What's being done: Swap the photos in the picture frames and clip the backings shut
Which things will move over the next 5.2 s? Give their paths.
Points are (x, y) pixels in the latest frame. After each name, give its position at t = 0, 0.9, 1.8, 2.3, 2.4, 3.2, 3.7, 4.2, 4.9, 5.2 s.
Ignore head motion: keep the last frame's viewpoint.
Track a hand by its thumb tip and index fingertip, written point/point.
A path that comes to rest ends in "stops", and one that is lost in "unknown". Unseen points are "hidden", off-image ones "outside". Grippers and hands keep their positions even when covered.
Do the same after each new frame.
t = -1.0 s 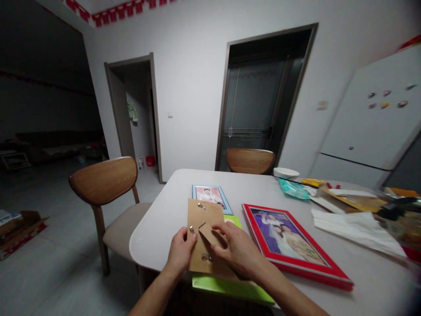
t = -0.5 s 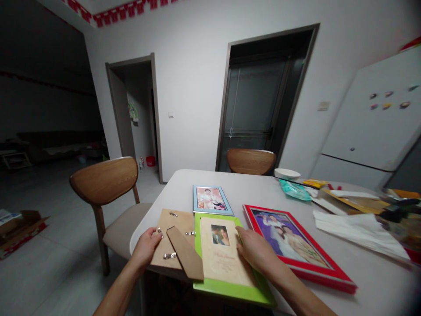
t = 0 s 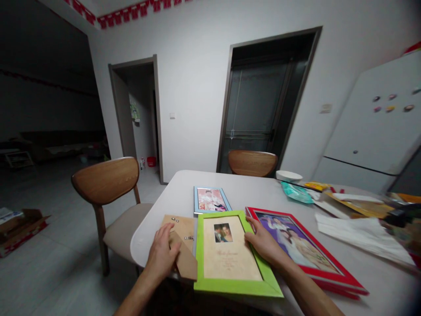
green picture frame: (230, 250) (231, 255) (228, 258) (228, 258) (228, 258) (232, 261) (230, 258) (226, 254) stops
larger brown backing board with stand: (178, 244) (165, 240) (165, 240) (165, 240) (165, 240) (165, 240) (165, 240) (171, 244) (185, 237) (220, 253)
photo of woman in green dress with paper insert: (228, 248) (189, 244) (194, 246) (196, 226) (196, 232) (234, 255) (230, 252) (222, 250) (228, 239) hidden
left hand: (176, 243)/(176, 225) (173, 253)/(173, 232) (194, 278)/(195, 251) (188, 233)/(190, 222) (188, 231)/(189, 222) (222, 300)/(219, 263) (225, 310)/(222, 273) (166, 278)/(170, 251) (183, 268)/(183, 250) (222, 285)/(222, 264)
right hand: (247, 236)/(246, 217) (248, 244)/(243, 229) (215, 244)/(214, 231) (213, 227)/(210, 222) (216, 231)/(212, 230) (244, 239)/(235, 233) (235, 236)/(238, 238) (217, 240)/(215, 232) (205, 264)/(194, 245) (249, 273)/(237, 256)

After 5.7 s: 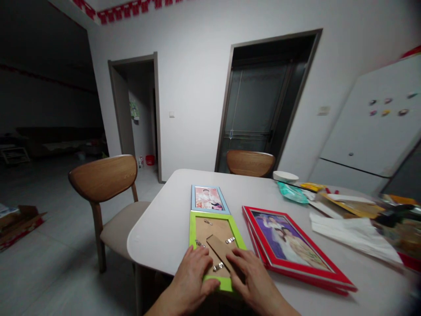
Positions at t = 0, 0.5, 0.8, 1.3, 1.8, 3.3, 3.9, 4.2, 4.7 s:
larger brown backing board with stand: (216, 246) (216, 245) (216, 247) (217, 246) (208, 244) (213, 247) (213, 247) (208, 242) (219, 243)
left hand: (218, 286)/(216, 266) (214, 298)/(211, 270) (214, 295)/(212, 272) (208, 296)/(210, 271) (210, 296)/(208, 277) (209, 297)/(210, 268) (209, 291)/(209, 269) (209, 288)/(209, 267) (206, 286)/(209, 265)
right hand: (234, 271)/(224, 256) (228, 244)/(227, 245) (231, 245)/(232, 254) (205, 246)/(200, 248) (199, 250)/(194, 251) (207, 219)/(208, 220) (212, 227)/(208, 227) (220, 269)/(211, 273) (222, 285)/(211, 274)

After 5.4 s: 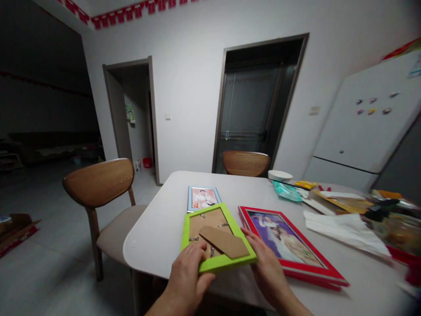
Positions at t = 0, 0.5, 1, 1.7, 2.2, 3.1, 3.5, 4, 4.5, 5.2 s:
green picture frame: (214, 235) (253, 227) (285, 239) stops
larger brown backing board with stand: (214, 234) (259, 234) hidden hidden hidden hidden hidden hidden hidden hidden
light blue picture frame: (205, 198) (205, 198) (205, 198) (204, 203) (206, 249) (206, 243) (207, 244) (207, 244) (210, 246) (210, 247)
pink portrait photo with paper insert: (204, 198) (204, 198) (204, 198) (204, 202) (206, 246) hidden hidden hidden hidden hidden
left hand: (209, 277)/(211, 267) (264, 257)/(236, 210) (271, 262)/(263, 236) (213, 225)/(207, 213) (218, 298)/(220, 269) (187, 276)/(182, 248) (193, 280)/(195, 266) (194, 281)/(196, 259) stops
right hand: (244, 235)/(234, 229) (262, 231)/(253, 225) (309, 234)/(304, 228) (221, 240)/(216, 229) (226, 242)/(225, 228) (209, 252)/(203, 242) (205, 264)/(201, 263) (193, 242)/(191, 242) (199, 226)/(199, 228) (222, 237)/(214, 234)

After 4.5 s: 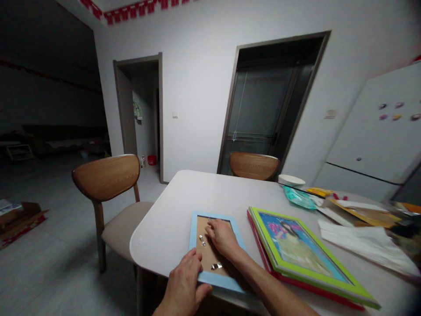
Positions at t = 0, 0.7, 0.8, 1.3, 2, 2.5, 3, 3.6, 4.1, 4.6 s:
smaller brown backing board with stand: (218, 248) (219, 248) (218, 248) (219, 246) (219, 245) (220, 244) (221, 237) (170, 237) (166, 238) (166, 238)
pink portrait photo with paper insert: hidden hidden hidden hidden hidden hidden hidden (218, 244) (221, 238) (190, 227)
left hand: (205, 288)/(205, 264) (205, 287)/(206, 263) (205, 286)/(206, 263) (204, 282)/(207, 261) (205, 284)/(209, 260) (204, 279)/(209, 259) (206, 266)/(202, 237) (155, 238)/(156, 229) (223, 279)/(219, 248) (182, 236)/(176, 217)
right hand: (208, 228)/(207, 229) (233, 240)/(224, 237) (236, 242)/(228, 241) (233, 237)/(229, 241) (235, 233)/(231, 235) (222, 243)/(226, 244) (222, 240)/(220, 230) (236, 242)/(235, 231) (242, 232)/(242, 218) (243, 242)/(240, 225)

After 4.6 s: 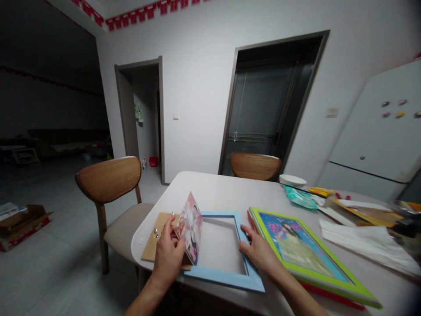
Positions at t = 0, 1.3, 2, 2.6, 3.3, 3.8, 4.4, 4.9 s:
light blue picture frame: (218, 247) (219, 250) (221, 253) (220, 253) (217, 249) (225, 249) stops
smaller brown backing board with stand: (162, 236) (162, 236) (162, 236) (162, 236) (162, 236) (172, 239) (178, 233) (223, 249)
pink portrait photo with paper insert: (189, 227) (196, 223) (228, 248) (220, 245) (217, 246) (223, 243) (223, 243) hidden
left hand: (181, 237)/(176, 217) (192, 247)/(200, 229) (198, 261)/(195, 238) (202, 276)/(200, 249) (210, 279)/(215, 274) (157, 275)/(162, 247) (179, 259)/(182, 240) (230, 284)/(229, 266)
right hand: (242, 242)/(239, 225) (209, 224)/(212, 211) (239, 232)/(241, 222) (233, 232)/(232, 222) (228, 241)/(226, 234) (179, 262)/(180, 247) (204, 255)/(196, 241) (251, 268)/(241, 256)

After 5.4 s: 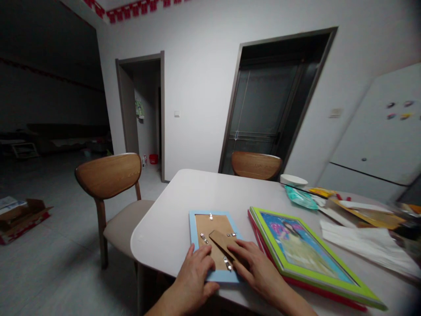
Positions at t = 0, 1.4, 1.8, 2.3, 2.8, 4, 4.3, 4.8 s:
light blue picture frame: (215, 244) (212, 238) (210, 237) (213, 239) (215, 241) (210, 244) (210, 244) (214, 245)
smaller brown backing board with stand: (215, 242) (210, 236) (209, 235) (212, 237) (213, 239) (212, 243) stops
left hand: (216, 288)/(216, 272) (202, 276)/(206, 265) (200, 275)/(204, 264) (200, 278)/(204, 267) (200, 278)/(203, 265) (204, 283)/(204, 270) (203, 282)/(205, 270) (203, 289)/(206, 266)
right hand: (235, 259)/(225, 247) (211, 258)/(209, 261) (215, 262)/(209, 266) (217, 268)/(212, 269) (231, 234)/(227, 240) (201, 232)/(197, 235) (209, 219)/(208, 222) (209, 216)/(211, 218)

